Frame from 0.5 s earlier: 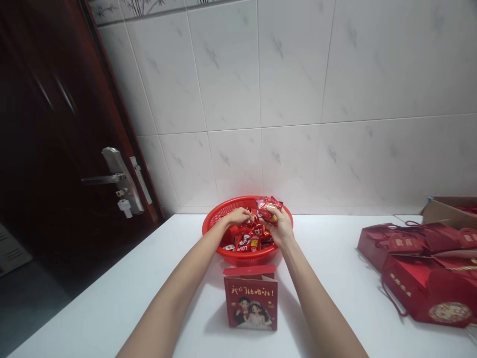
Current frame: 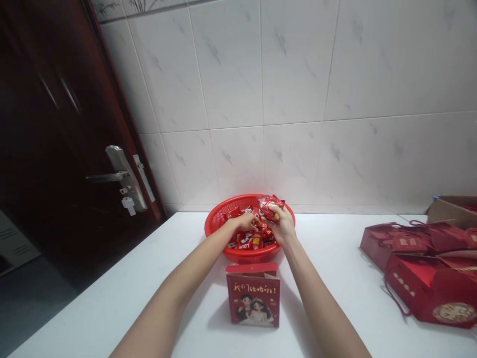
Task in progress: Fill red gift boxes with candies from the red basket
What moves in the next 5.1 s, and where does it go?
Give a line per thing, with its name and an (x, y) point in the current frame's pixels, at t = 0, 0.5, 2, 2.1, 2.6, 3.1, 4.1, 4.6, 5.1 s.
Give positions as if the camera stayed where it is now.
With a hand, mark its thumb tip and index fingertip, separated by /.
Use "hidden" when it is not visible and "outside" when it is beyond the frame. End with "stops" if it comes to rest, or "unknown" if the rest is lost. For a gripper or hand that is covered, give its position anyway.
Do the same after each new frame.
red gift box with wedding couple picture: (253, 296) (253, 296) (253, 296) (253, 296) (253, 296) (260, 290) (258, 292) (263, 294) (262, 292)
handful of red wrapped candies: (271, 208) (269, 208) (304, 317) (303, 318) (300, 335) (322, 298) (283, 247) hidden hidden
left hand: (258, 232)/(260, 229) (260, 211)/(254, 215) (286, 292)/(281, 280) (289, 296)/(282, 283) (291, 311)/(288, 298) (240, 267)/(244, 264) (248, 269)/(242, 258) (250, 266)/(246, 253) (239, 275)/(239, 262)
right hand: (268, 205)/(272, 204) (267, 206)/(271, 203) (300, 324)/(291, 285) (299, 324)/(291, 287) (293, 329)/(281, 302) (323, 285)/(311, 278) (280, 239)/(274, 229) unknown

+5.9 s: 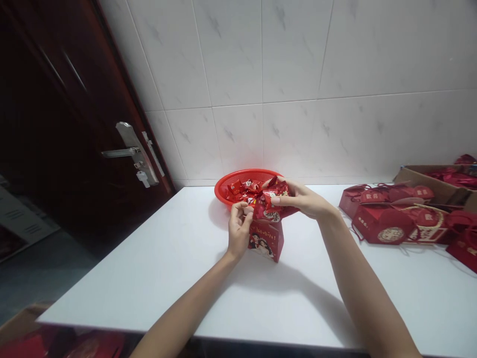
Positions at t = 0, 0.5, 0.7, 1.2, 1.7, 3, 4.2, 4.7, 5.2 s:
red gift box with wedding couple picture: (265, 237) (262, 238) (259, 246) (264, 246) (265, 246) (266, 245) (264, 240) (262, 234) (270, 238)
handful of red wrapped candies: (271, 201) (271, 203) (272, 214) (264, 225) (261, 230) (263, 229) (263, 222) hidden hidden
left hand: (253, 211)/(246, 208) (251, 234)/(257, 217) (251, 253)/(256, 225) (255, 248)/(259, 223) (260, 245)/(262, 225) (260, 246)/(262, 221) (260, 234)/(260, 210) (255, 216)/(254, 205) (257, 219)/(256, 207)
right hand: (270, 200)/(264, 187) (268, 205)/(259, 192) (268, 218)/(258, 199) (265, 235)/(258, 225) (263, 242)/(264, 229) (260, 243)/(266, 224) (273, 215)/(268, 215) (271, 209)/(269, 201) (281, 220)/(277, 209)

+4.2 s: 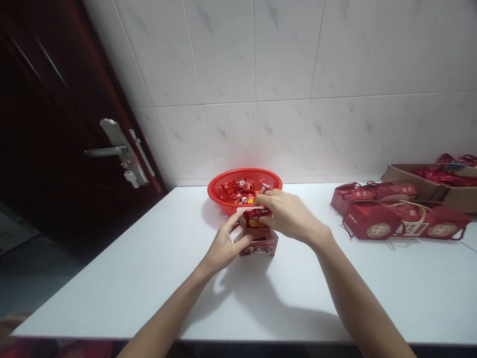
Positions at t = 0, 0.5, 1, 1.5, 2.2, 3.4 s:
red gift box with wedding couple picture: (257, 240) (256, 233) (263, 237) (266, 247) (275, 263) (468, 245)
left hand: (253, 234)/(253, 210) (248, 216)/(248, 205) (251, 219)/(249, 206) (255, 226)/(251, 213) (262, 236)/(259, 231) (271, 251)/(269, 250)
right hand: (266, 214)/(262, 215) (264, 208)/(263, 200) (275, 219)/(270, 208) (270, 226)/(266, 220) (272, 229)/(273, 227) outside

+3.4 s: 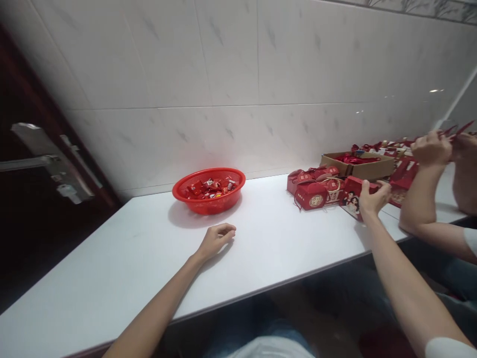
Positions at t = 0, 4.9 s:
red gift box with wedding couple picture: (358, 199) (333, 186)
right hand: (364, 180)/(371, 181) (220, 235)/(221, 218)

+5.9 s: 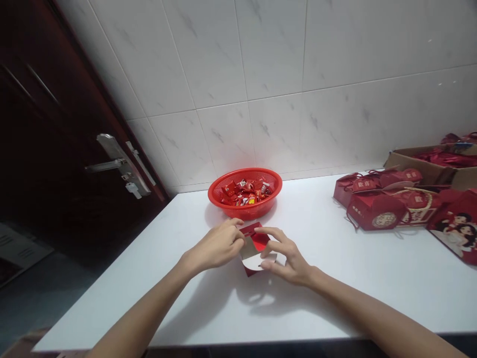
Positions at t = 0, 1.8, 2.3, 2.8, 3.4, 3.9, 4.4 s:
left hand: (240, 238)/(244, 254) (243, 210)/(239, 209) (249, 210)/(246, 210) (243, 210)/(245, 206) (237, 194)/(242, 189) (235, 186)/(237, 176) (238, 187)/(234, 175)
right hand: (261, 260)/(262, 263) (274, 217)/(270, 215) (272, 218)/(270, 218) (272, 221)/(269, 220) (272, 222)/(268, 221) (272, 221)/(268, 219) (275, 208)/(272, 207)

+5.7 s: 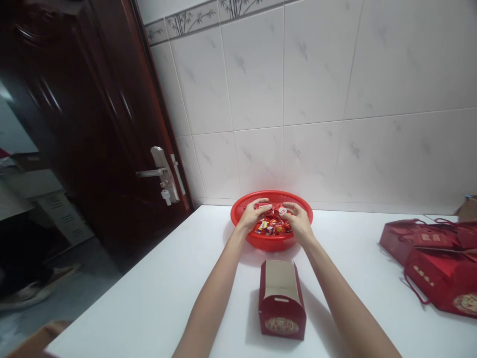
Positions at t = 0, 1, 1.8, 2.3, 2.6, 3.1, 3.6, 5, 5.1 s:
small bunch of red wrapped candies: (282, 211) (283, 211) (288, 210) (294, 210) (294, 209) (295, 211) stops
left hand: (273, 205)/(268, 200) (267, 204)/(270, 194) (256, 213)/(261, 212) (270, 233)/(279, 225) (262, 221)/(269, 213) (274, 236)/(276, 233) (260, 210)/(264, 211) (282, 231)/(287, 223) (283, 231)/(287, 223)
right hand: (280, 212)/(281, 205) (278, 207)/(284, 208) (286, 199)/(290, 204) (291, 198)/(297, 201) (291, 198)/(296, 200) (291, 200)/(297, 203) (291, 200)/(297, 203) (297, 198)/(304, 205) (296, 198)/(303, 204)

